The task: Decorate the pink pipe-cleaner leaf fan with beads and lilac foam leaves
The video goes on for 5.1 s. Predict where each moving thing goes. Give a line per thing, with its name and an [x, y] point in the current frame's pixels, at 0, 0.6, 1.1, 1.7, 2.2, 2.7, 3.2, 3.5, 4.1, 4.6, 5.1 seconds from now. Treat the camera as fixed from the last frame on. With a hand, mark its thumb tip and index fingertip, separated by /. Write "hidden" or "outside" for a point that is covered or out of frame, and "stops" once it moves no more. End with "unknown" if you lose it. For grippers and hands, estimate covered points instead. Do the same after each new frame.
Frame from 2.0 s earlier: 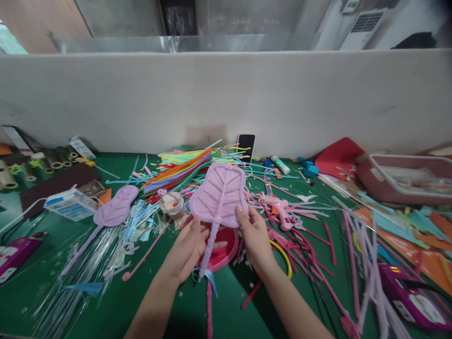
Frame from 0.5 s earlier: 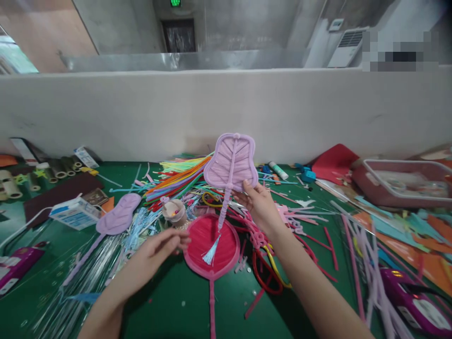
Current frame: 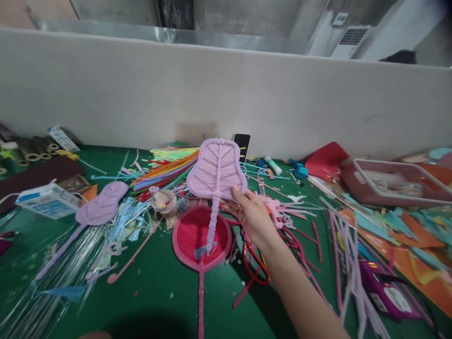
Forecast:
lilac leaf fan with blue tassel: [218, 175] [200, 196] [205, 209] [110, 231] [128, 213] stops
right hand: [232, 184]/[228, 187] [217, 199]/[212, 202] [209, 261]/[209, 276] [185, 298]/[180, 289] [192, 288]/[187, 284] [199, 287]/[195, 285] [216, 286]/[211, 288] [216, 279]/[210, 276] [220, 284]/[209, 272] [245, 262]/[239, 263] [243, 264]/[240, 269]

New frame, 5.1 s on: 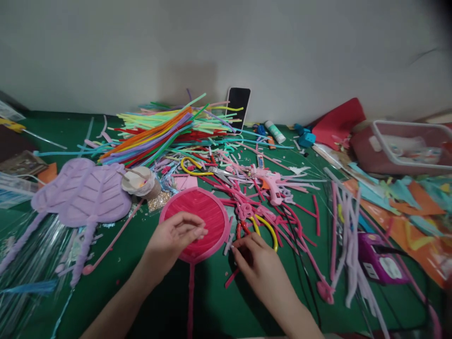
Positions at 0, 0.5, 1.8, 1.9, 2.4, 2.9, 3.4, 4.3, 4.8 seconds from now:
left hand: [203, 229]/[198, 225] [197, 229]/[202, 229] [191, 235]/[200, 227] [191, 236]/[199, 230] [193, 238]/[197, 231] [190, 237]/[198, 231] [191, 236]/[198, 227] [194, 238]/[200, 229] [195, 242]/[200, 237]
right hand: [235, 247]/[232, 251] [242, 254]/[239, 260] [235, 262]/[232, 255] [233, 263]/[229, 254] [230, 266]/[222, 255] [233, 263]/[225, 254] [246, 254]/[238, 243] [229, 226]/[221, 224] [240, 214]/[237, 215]

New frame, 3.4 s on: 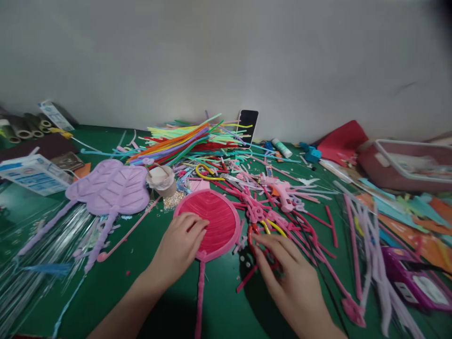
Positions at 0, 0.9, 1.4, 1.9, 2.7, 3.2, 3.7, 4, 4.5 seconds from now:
left hand: [204, 230]/[210, 224] [206, 233]/[212, 225] [207, 236]/[212, 234] [208, 238]/[212, 238] [206, 237]/[211, 236] [206, 238]/[211, 236] [206, 237]/[211, 237] [206, 237]/[211, 236] [202, 236]/[206, 234]
right hand: [259, 250]/[250, 239] [240, 226]/[233, 224] [251, 214]/[248, 216] [258, 157]/[256, 156] [250, 163]/[250, 158] [247, 164]/[247, 160] [242, 157]/[242, 154] [233, 160]/[233, 159] [229, 164]/[233, 162]

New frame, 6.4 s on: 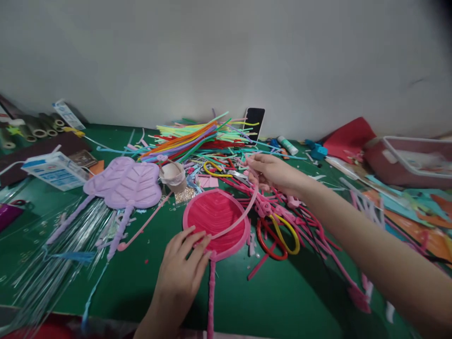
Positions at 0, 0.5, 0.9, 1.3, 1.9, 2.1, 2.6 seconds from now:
light pink pipe cleaner: [247, 209] [220, 198] [213, 197] [224, 201] [267, 211] [270, 213] [250, 195]
left hand: [204, 250]/[211, 240] [214, 263]/[222, 252] [213, 264]/[218, 252] [204, 246]/[211, 246] [203, 266]/[208, 276] [210, 266]/[215, 275] [196, 268]/[206, 257]
right hand: [241, 159]/[248, 166] [219, 157]/[221, 160] [215, 155]/[219, 157] [256, 151]/[263, 132] [229, 253]/[233, 257] [227, 247]/[231, 253] [224, 233]/[223, 236]

